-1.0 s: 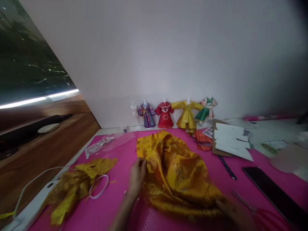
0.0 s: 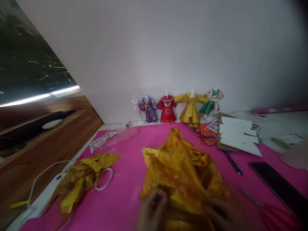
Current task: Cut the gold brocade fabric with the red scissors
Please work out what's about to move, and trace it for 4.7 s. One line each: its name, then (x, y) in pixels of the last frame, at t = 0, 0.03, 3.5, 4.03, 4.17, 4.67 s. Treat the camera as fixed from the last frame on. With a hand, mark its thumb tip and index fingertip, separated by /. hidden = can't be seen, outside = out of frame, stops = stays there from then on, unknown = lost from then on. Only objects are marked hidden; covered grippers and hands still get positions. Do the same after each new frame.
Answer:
large gold brocade fabric: (182, 180) (182, 181) (178, 161) (175, 154) (178, 153) (167, 155)
left hand: (166, 195)/(168, 203) (160, 188)/(161, 192) (175, 192)/(173, 203) (179, 165)/(172, 168) (169, 154)/(165, 158) (132, 145)/(137, 148)
right hand: (202, 205)/(201, 214) (203, 205)/(201, 213) (214, 165)/(215, 168) (201, 166)/(202, 168) (207, 158)/(207, 159) (182, 140)/(182, 138)

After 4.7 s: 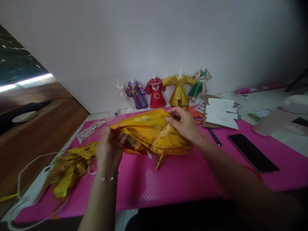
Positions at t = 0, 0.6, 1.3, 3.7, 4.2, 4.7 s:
large gold brocade fabric: (152, 133) (155, 149) (154, 159) stops
left hand: (116, 129)/(122, 131) (147, 166)/(137, 155) outside unknown
right hand: (166, 119)/(166, 117) (187, 158)/(182, 152) (209, 186)/(204, 180) (188, 189)/(186, 183) (201, 221)/(200, 218) (241, 172)/(236, 169)

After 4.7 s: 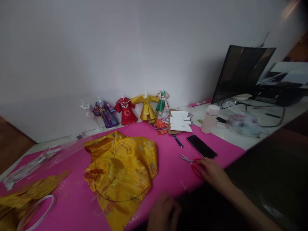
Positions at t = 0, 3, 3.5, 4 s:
red-handled scissors: (195, 165) (146, 208) stops
right hand: (196, 165)/(194, 165) outside unknown

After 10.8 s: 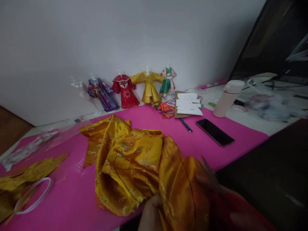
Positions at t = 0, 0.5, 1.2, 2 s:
large gold brocade fabric: (144, 172) (136, 169) (125, 171) (133, 171)
red-handled scissors: hidden (194, 171) (193, 195) (185, 181)
left hand: (167, 188)/(168, 171) (165, 189)/(166, 171) (149, 176)/(154, 169) (165, 197)/(166, 185)

